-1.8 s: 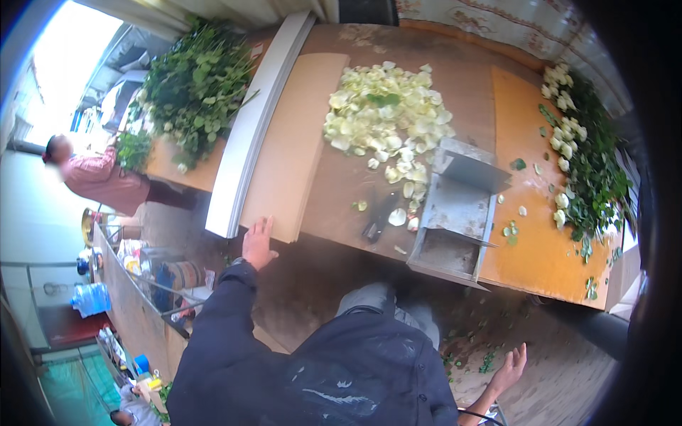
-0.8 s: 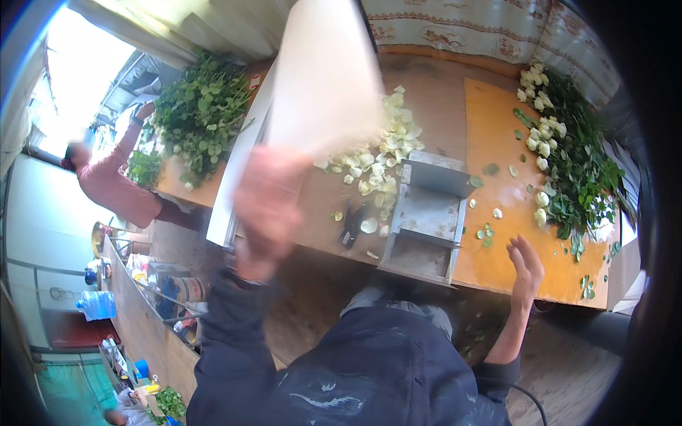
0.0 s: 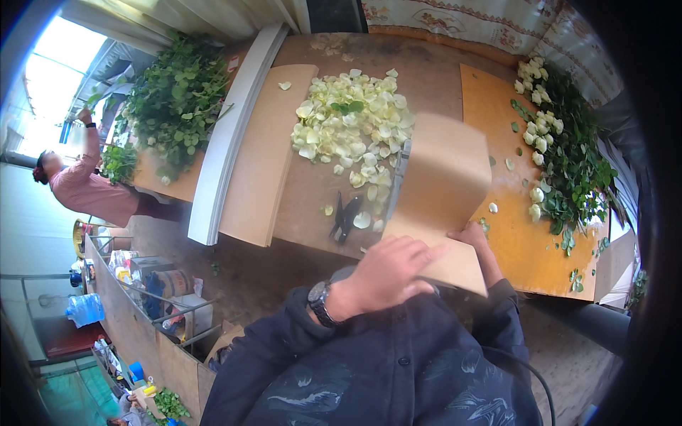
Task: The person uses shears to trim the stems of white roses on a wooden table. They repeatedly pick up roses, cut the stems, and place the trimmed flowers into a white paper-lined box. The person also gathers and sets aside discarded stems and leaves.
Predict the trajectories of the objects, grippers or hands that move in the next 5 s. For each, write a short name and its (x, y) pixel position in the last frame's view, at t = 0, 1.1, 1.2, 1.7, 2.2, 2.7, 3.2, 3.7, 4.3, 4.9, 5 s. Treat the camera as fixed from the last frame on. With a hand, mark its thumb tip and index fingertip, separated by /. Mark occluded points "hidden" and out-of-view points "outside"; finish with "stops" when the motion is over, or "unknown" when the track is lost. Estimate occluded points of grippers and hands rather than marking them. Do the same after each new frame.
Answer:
brown corrugated cardboard sheet: (437, 208) (429, 221) stops
long white paper strip: (228, 128) (228, 128) (228, 128) (232, 130) (223, 140) (411, 69) (563, 135) (533, 183) (468, 198) (501, 163) (482, 164)
left hand: (429, 287)/(444, 247) (316, 208)/(313, 180) (249, 198)/(230, 174) (222, 225)/(195, 205) (212, 216)/(219, 208) (414, 246)/(397, 155) (447, 155)/(447, 139) (417, 214)/(410, 217) (401, 235)/(398, 223) (408, 248)/(425, 224) (408, 248)/(425, 224)
right hand: (450, 233)/(456, 229) (491, 205)/(495, 190) (498, 214)/(506, 195) (511, 250)/(520, 235) (532, 237)/(537, 226) (506, 194)/(492, 131) (546, 139)/(545, 129) (524, 178)/(514, 168) (458, 184)/(452, 175) (483, 153)/(478, 146) (488, 145)/(485, 139)

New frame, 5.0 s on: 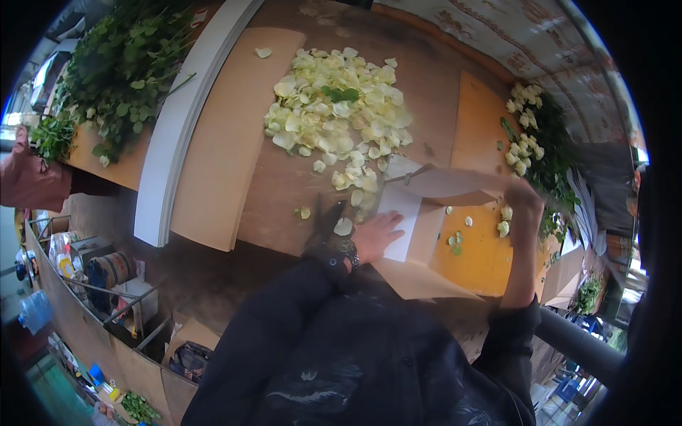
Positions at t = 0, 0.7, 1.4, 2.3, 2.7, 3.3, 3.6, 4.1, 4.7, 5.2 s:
brown corrugated cardboard sheet: (424, 234) (430, 252) (444, 236) (419, 250) (427, 233) stops
long white paper strip: (474, 186) (439, 155) (428, 149) (447, 159) (452, 143) stops
black plier stapler: (328, 220) (328, 220) (328, 220) (328, 220) (331, 205) (335, 181) (321, 149) (369, 180) (374, 172) (356, 178)
left hand: (381, 252)/(402, 230) (401, 288)/(409, 271) (401, 280)/(402, 267) (371, 250)/(362, 241) (337, 237)/(351, 229) (320, 197)/(319, 174) (309, 158)/(325, 157) (342, 191)/(357, 168) (348, 178)/(362, 162) (330, 177)/(337, 168)
right hand: (501, 187)/(496, 176) (473, 217)/(472, 198) (413, 268)/(407, 248) (400, 229)/(411, 210) (382, 253)/(384, 204) (382, 255)/(383, 205) (382, 256)/(383, 207) (383, 255)/(385, 206) (383, 257)/(384, 209) (377, 235)/(373, 202)

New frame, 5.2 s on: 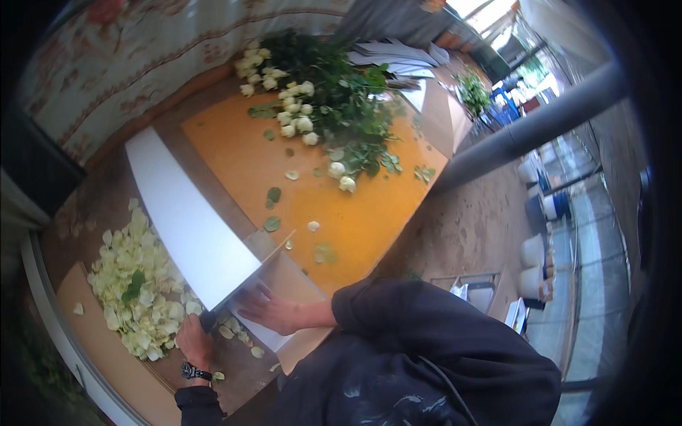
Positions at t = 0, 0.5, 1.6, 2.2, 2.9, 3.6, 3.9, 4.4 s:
black plier stapler: (211, 318) (197, 356) (218, 366) stops
bunch of white roses: (360, 158) (360, 158) (360, 158) (354, 130) (351, 150) (355, 146) (351, 144) (335, 146)
left hand: (202, 330)/(197, 321) (207, 371)/(180, 360) (251, 394)/(241, 396) (252, 392)/(237, 390) (318, 155)/(331, 147) (324, 154)/(327, 151) (325, 153)/(328, 149) (314, 164)/(321, 161)
right hand: (272, 324)/(241, 310) (323, 233)/(316, 223) (363, 168)/(345, 155) (359, 140)/(347, 121) (368, 159)/(349, 138) (359, 153)/(346, 132) (354, 153)/(339, 133) (358, 147)/(340, 132)

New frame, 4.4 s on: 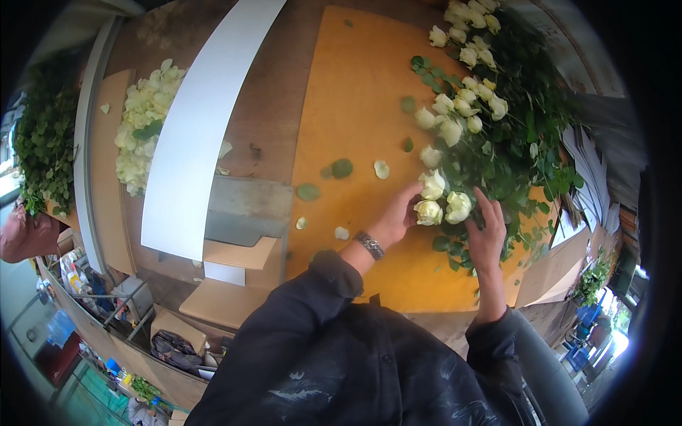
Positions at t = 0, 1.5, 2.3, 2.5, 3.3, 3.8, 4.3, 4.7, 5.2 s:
brown corrugated cardboard sheet: (250, 279) (250, 279) (250, 279) (250, 279) (250, 279) (250, 279) (202, 319) (171, 330) (171, 330)
bunch of white roses: (453, 198) (474, 158) (519, 256) (560, 307) (516, 304) (304, 291) (241, 263) (242, 258) (242, 268)
left hand: (419, 182)/(431, 186) (443, 155)/(446, 147) (468, 146)/(463, 160) (459, 143)/(456, 155) (414, 230)/(412, 212) (246, 307)/(240, 286) (238, 322)/(237, 313) (223, 275)/(225, 271) (220, 262)/(236, 248)
right hand: (471, 222)/(476, 190) (470, 182)/(479, 159) (521, 275)/(545, 262) (559, 330)/(570, 317) (510, 307)/(518, 295) (303, 288)/(295, 269) (259, 276)/(255, 261) (265, 268)/(254, 253) (252, 291)/(250, 279)

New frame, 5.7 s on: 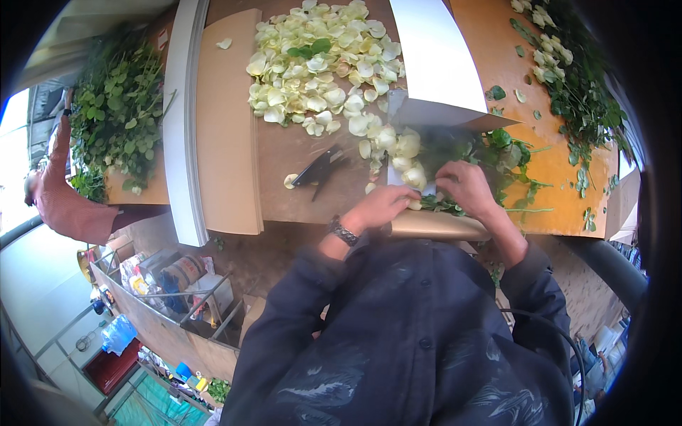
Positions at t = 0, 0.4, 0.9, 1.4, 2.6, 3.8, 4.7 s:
left hand: (408, 203)/(418, 196) (408, 203)/(418, 197) (405, 192)/(394, 147) (401, 186)/(389, 149) (392, 155)/(383, 145) (405, 187)/(402, 160) (387, 176)/(389, 163)
right hand: (440, 187)/(439, 176) (442, 173)/(438, 168) (430, 174)/(432, 166) (412, 177)/(413, 170) (411, 193)/(412, 185) (431, 178)/(434, 177) (438, 186)/(439, 181)

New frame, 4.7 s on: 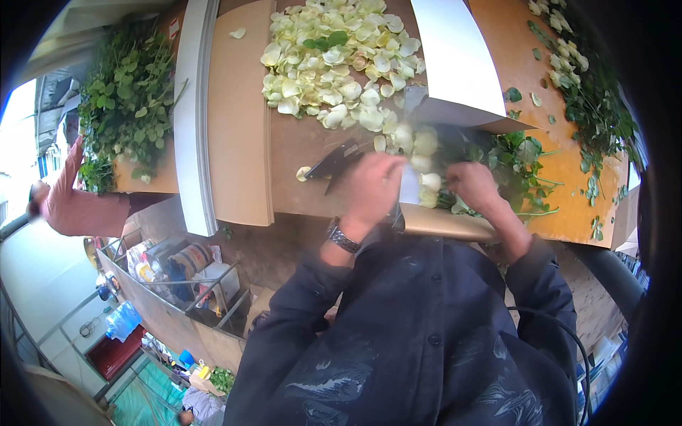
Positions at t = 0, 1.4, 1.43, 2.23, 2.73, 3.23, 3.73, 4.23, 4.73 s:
left hand: (402, 173)/(404, 160) (413, 187)/(414, 161) (412, 185)/(411, 158) (373, 129)/(366, 121) (427, 164)/(435, 162) (429, 158)/(428, 157) (415, 173)/(420, 162) (421, 177)/(421, 161) (430, 177)/(423, 147)
right hand: (451, 185)/(453, 180) (443, 167)/(444, 160) (442, 166)/(443, 160) (443, 174)/(445, 166) (453, 179)/(456, 174) (454, 181)/(455, 177) (449, 167)/(450, 163) (445, 153)/(445, 144) (464, 163)/(466, 153)

